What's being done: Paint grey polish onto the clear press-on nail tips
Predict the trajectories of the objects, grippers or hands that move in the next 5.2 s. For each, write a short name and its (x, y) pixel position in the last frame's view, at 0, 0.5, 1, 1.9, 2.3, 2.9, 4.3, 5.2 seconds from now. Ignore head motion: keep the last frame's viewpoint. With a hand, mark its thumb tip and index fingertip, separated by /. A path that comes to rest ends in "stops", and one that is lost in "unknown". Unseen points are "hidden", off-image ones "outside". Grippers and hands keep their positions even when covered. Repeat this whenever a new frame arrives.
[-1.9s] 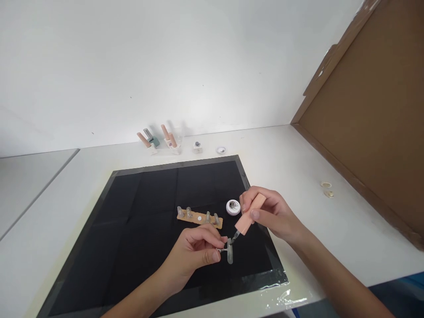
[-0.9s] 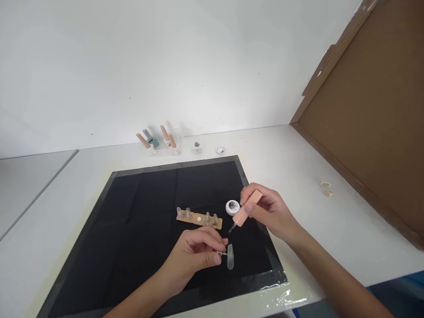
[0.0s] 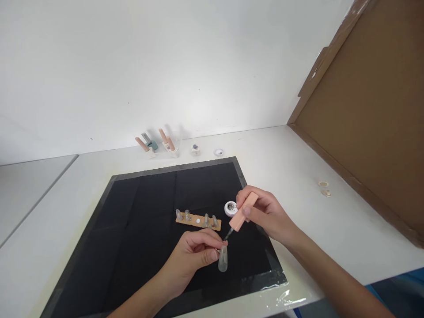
polish brush with peach handle: (243, 212) (240, 227) (238, 224) (238, 219) (238, 224) (243, 211) (226, 230) (228, 229)
press-on nail tip on metal stand: (223, 259) (221, 259) (218, 254) (215, 252) (216, 251) (212, 245) (204, 234) (206, 237)
left hand: (220, 255)/(222, 250) (220, 252)/(222, 249) (220, 247)/(220, 246) (218, 246)/(218, 246) (217, 246)/(217, 243) (216, 242)/(215, 243) (208, 239)/(209, 236) (208, 240)/(209, 237)
right hand: (239, 208)/(239, 211) (238, 224)/(237, 224) (233, 224)/(233, 223) (236, 219)/(235, 219) (235, 227)/(233, 222) (239, 209)/(238, 210) (229, 237)/(223, 236) (230, 231)/(225, 230)

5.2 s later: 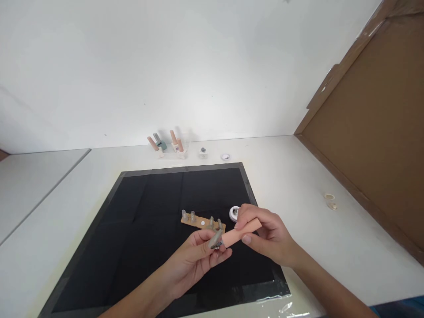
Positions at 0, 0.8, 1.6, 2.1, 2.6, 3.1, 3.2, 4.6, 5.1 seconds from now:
polish brush with peach handle: (240, 233) (246, 227) (238, 239) (238, 240) (242, 235) (253, 225) (250, 233) (249, 221) (251, 233)
press-on nail tip on metal stand: (215, 239) (216, 242) (214, 236) (214, 235) (215, 237) (218, 242) (218, 241) (219, 247) (226, 256)
left hand: (217, 243)/(218, 240) (219, 243)/(220, 241) (217, 244)/(217, 240) (217, 242)/(218, 235) (217, 241)/(218, 240) (220, 243)/(220, 243) (221, 243)/(221, 242) (221, 247)/(219, 246) (226, 253)/(226, 253)
right hand: (242, 235)/(237, 234) (248, 230)/(244, 228) (248, 242)/(242, 259) (245, 240)/(244, 265) (246, 237)/(250, 259) (253, 224)/(251, 220) (247, 230)/(251, 232) (244, 217)/(249, 222) (243, 229)/(250, 232)

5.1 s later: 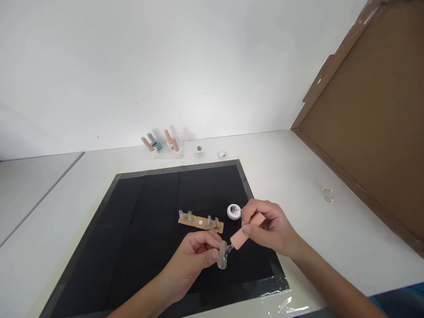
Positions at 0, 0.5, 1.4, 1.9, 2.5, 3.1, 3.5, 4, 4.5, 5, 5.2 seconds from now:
polish brush with peach handle: (246, 231) (248, 243) (247, 229) (248, 244) (248, 223) (246, 228) (252, 218) (245, 229) stops
press-on nail tip on metal stand: (222, 255) (227, 260) (230, 259) (231, 259) (233, 261) (235, 259) (230, 257) (230, 258) (224, 256) (219, 253) (218, 251)
left hand: (222, 253)/(222, 252) (225, 258)/(224, 256) (225, 260)/(224, 256) (227, 263)/(226, 257) (229, 268)/(228, 259) (232, 270)/(229, 262) (227, 264)/(225, 256) (226, 261)/(225, 256) (223, 253)/(223, 249) (220, 249)/(219, 247) (220, 249)/(217, 245)
right hand: (239, 228)/(246, 230) (241, 241)/(249, 244) (238, 223)/(246, 227) (241, 240)/(250, 243) (241, 217)/(248, 221) (237, 221)/(246, 225) (243, 210)/(250, 216) (237, 222)/(245, 225) (239, 224)/(244, 228) (244, 234)/(247, 236) (246, 233)/(248, 237)

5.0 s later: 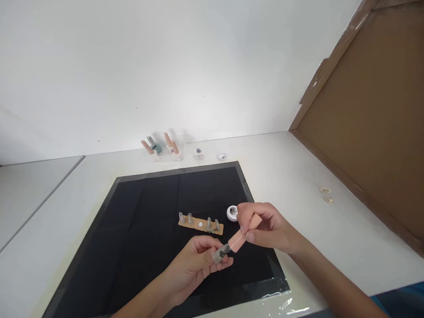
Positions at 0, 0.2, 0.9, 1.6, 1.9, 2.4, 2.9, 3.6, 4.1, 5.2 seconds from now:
polish brush with peach handle: (244, 233) (244, 233) (241, 231) (253, 208) (258, 209) stops
press-on nail tip on metal stand: (219, 254) (218, 253) (219, 255) (184, 242) (176, 249) (200, 232) (206, 229) (205, 229) (202, 224) (196, 218)
left hand: (220, 250)/(219, 248) (220, 251)/(217, 247) (219, 255)/(216, 248) (194, 241)/(192, 239) (184, 243)/(185, 239) (199, 230)/(201, 229) (204, 228)/(207, 226) (202, 229)/(208, 229) (200, 223)/(203, 222) (196, 219)/(200, 219)
right hand: (244, 236)/(246, 237) (245, 235)/(247, 238) (240, 232)/(240, 232) (252, 199)/(254, 205) (257, 200)/(258, 206) stops

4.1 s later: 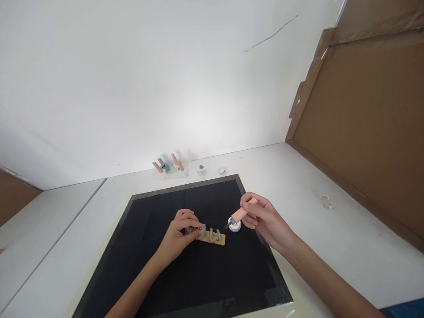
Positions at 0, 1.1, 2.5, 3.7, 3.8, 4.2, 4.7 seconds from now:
press-on nail tip on metal stand: (203, 231) (198, 223) (206, 227) (202, 230) stops
left hand: (201, 230)/(204, 229) (197, 226)/(201, 226) (202, 232)/(206, 233) (200, 236)/(207, 223) (198, 237)/(206, 220) (193, 234)/(195, 207) (192, 230)/(195, 206)

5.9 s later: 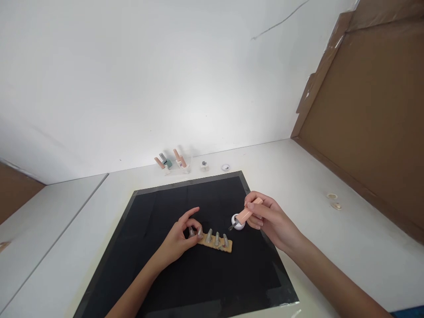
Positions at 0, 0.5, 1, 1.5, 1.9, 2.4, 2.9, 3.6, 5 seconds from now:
polish brush with peach handle: (248, 211) (248, 211) (253, 205) (240, 239) (238, 244) (241, 236) (240, 238) stops
press-on nail tip on metal stand: (200, 232) (202, 232) (193, 228) (219, 248) (219, 249) (221, 247) (223, 249) (223, 250) (218, 248)
left hand: (200, 233)/(200, 208) (201, 230)/(201, 208) (192, 225)/(184, 199) (215, 249)/(209, 222) (214, 248)/(215, 242) (215, 249)/(215, 250) (216, 250)/(217, 255) (216, 253)/(216, 263) (220, 250)/(206, 244)
right hand: (246, 202)/(248, 209) (245, 203)/(249, 209) (259, 190)/(252, 200) (227, 269)/(215, 236) (223, 257)/(215, 248) (229, 248)/(232, 252) (230, 252)/(234, 254) (231, 257)/(234, 258) (219, 258)/(221, 253)

